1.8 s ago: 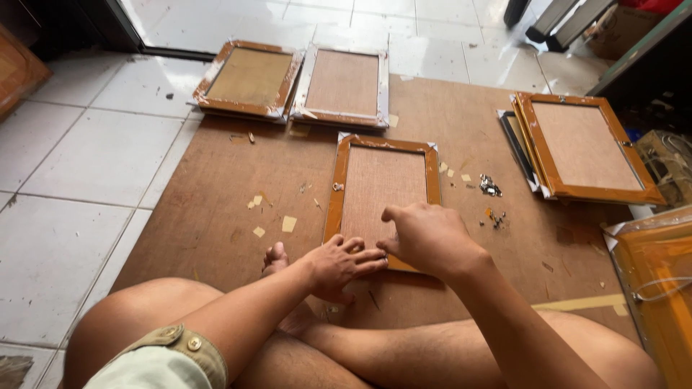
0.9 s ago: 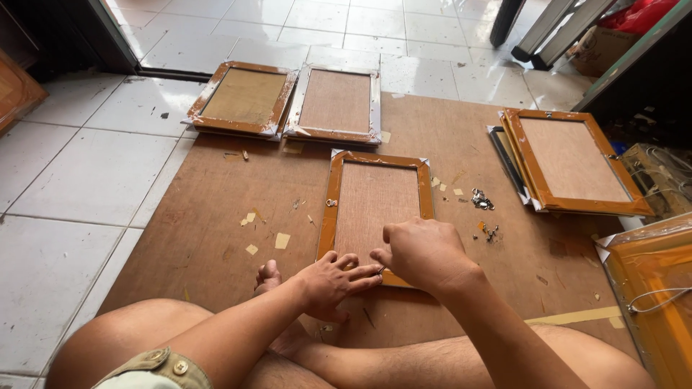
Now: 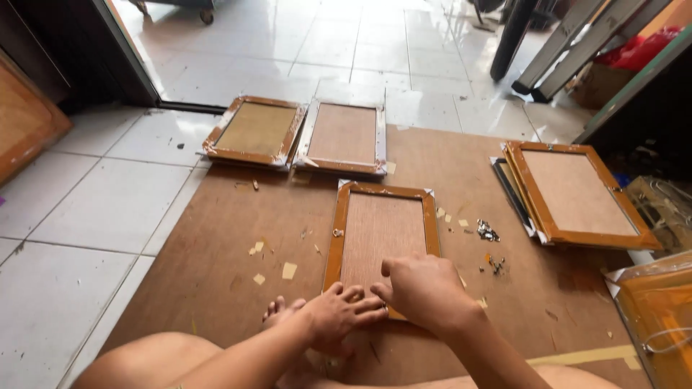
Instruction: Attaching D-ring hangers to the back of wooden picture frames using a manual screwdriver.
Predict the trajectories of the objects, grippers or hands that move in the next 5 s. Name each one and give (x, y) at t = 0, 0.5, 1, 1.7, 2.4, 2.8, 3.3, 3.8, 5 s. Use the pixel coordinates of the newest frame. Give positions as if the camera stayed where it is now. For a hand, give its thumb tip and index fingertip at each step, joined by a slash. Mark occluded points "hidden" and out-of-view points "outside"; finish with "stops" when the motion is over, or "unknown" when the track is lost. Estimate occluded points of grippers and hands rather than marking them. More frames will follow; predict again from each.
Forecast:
right hand: (375, 287)/(387, 275) (385, 277)/(404, 287) (380, 295)/(388, 246) (412, 287)/(398, 297) (409, 287)/(400, 294) (369, 300)/(383, 227) (409, 288)/(395, 297) (376, 274)/(407, 287) (391, 288)/(395, 267)

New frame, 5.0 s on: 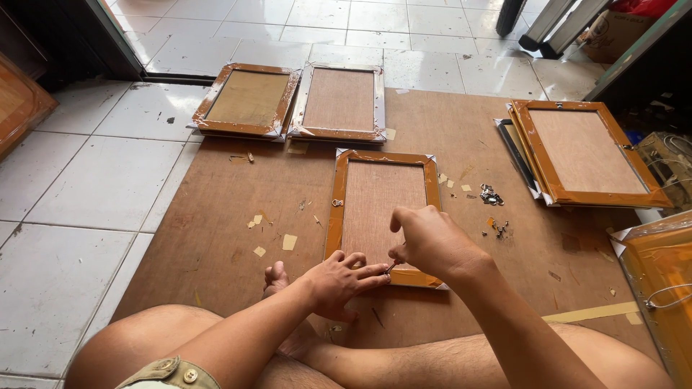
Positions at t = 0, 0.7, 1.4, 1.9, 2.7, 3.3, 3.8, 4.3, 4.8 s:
screwdriver with red and clear handle: (395, 261) (391, 253) (394, 257) (394, 263) (392, 267) (427, 250) (403, 245) (387, 259) (386, 257)
right hand: (392, 255)/(396, 234) (397, 250)/(365, 241) (398, 251)/(395, 253) (396, 253)/(403, 255) (397, 252)/(408, 257) (441, 263)/(436, 252) (398, 263)/(405, 257) (386, 277)/(401, 274) (386, 274)/(394, 272)

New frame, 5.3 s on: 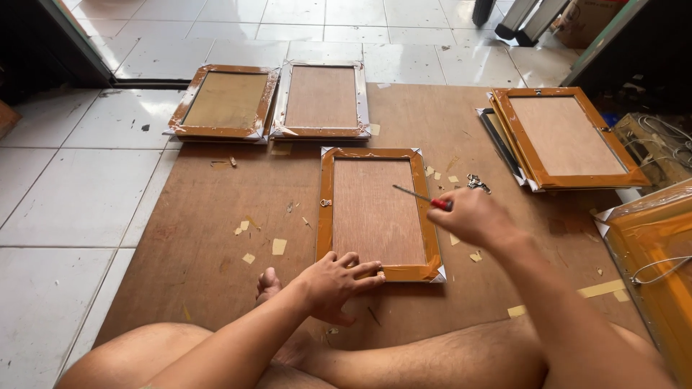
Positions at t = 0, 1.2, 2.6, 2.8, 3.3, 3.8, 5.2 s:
screwdriver with red and clear handle: (437, 202) (491, 197) (384, 267) (384, 263) (461, 172) (497, 172) (449, 229)
left hand: (351, 322)/(382, 278) (374, 301)/(384, 268) (349, 290)/(357, 254) (348, 291)/(356, 256) (358, 268)/(359, 235) (362, 283)/(367, 227) (333, 230)/(308, 215)
right hand: (429, 213)/(434, 217) (489, 203)/(486, 199) (380, 278)/(379, 266) (383, 275)/(384, 268) (447, 185)/(450, 187) (492, 181)/(489, 175) (441, 244)/(446, 241)

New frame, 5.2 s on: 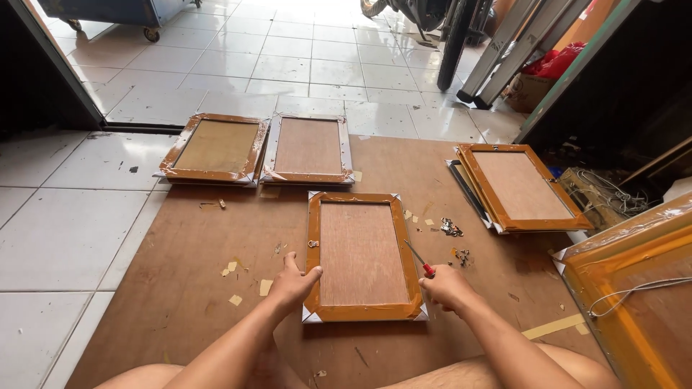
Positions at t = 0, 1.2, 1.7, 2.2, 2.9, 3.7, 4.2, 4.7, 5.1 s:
orange wooden picture frame: (360, 254) (359, 266) (349, 262) (338, 249) stops
screwdriver with red and clear handle: (427, 268) (428, 268) (439, 245) (384, 241) (362, 250) (355, 266) stops
left hand: (320, 270)/(294, 256) (300, 288)/(316, 268) (332, 311)/(338, 300) (324, 307)/(334, 286) (331, 301)/(339, 283) (332, 315)/(346, 295) (334, 336)/(346, 297) (329, 349)/(349, 293) (328, 347)/(348, 294)
right hand: (421, 282)/(425, 280) (419, 281)/(423, 286) (423, 251)/(421, 249) (404, 267)/(399, 235) (377, 240)/(386, 212) (355, 259)/(364, 246) (351, 243)/(374, 249) (339, 266)/(352, 257) (351, 268)/(350, 255)

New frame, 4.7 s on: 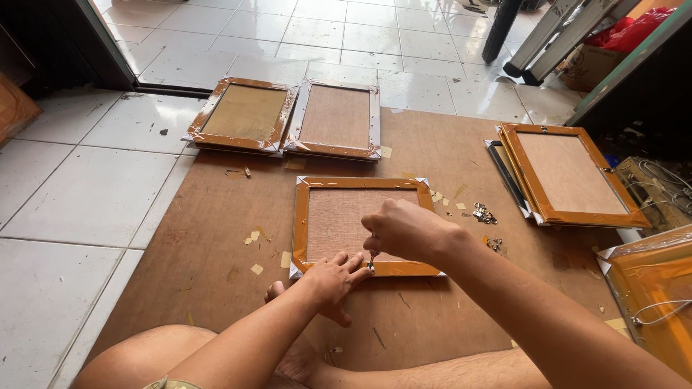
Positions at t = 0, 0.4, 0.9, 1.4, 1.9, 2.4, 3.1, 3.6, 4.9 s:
right hand: (365, 247)/(379, 239) (376, 250)/(376, 237) (376, 228)/(393, 231) (382, 252)/(385, 243) (360, 220)/(395, 194) (384, 243)/(390, 243) (357, 232)/(379, 203) (379, 248)/(386, 246) (384, 250)/(382, 254)

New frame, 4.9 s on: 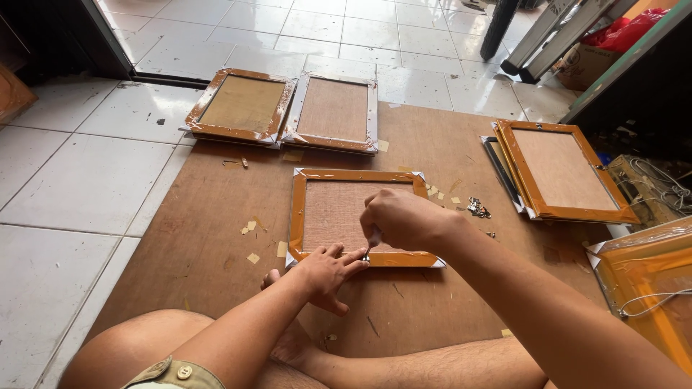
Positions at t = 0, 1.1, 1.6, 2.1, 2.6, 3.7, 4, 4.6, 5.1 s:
right hand: (378, 240)/(376, 243) (384, 233)/(372, 248) (376, 221)/(390, 224) (377, 225)/(367, 241) (382, 216)/(390, 223) (366, 224)/(382, 223) (377, 227)/(371, 240) (381, 206)/(397, 211) (363, 233)/(354, 224)

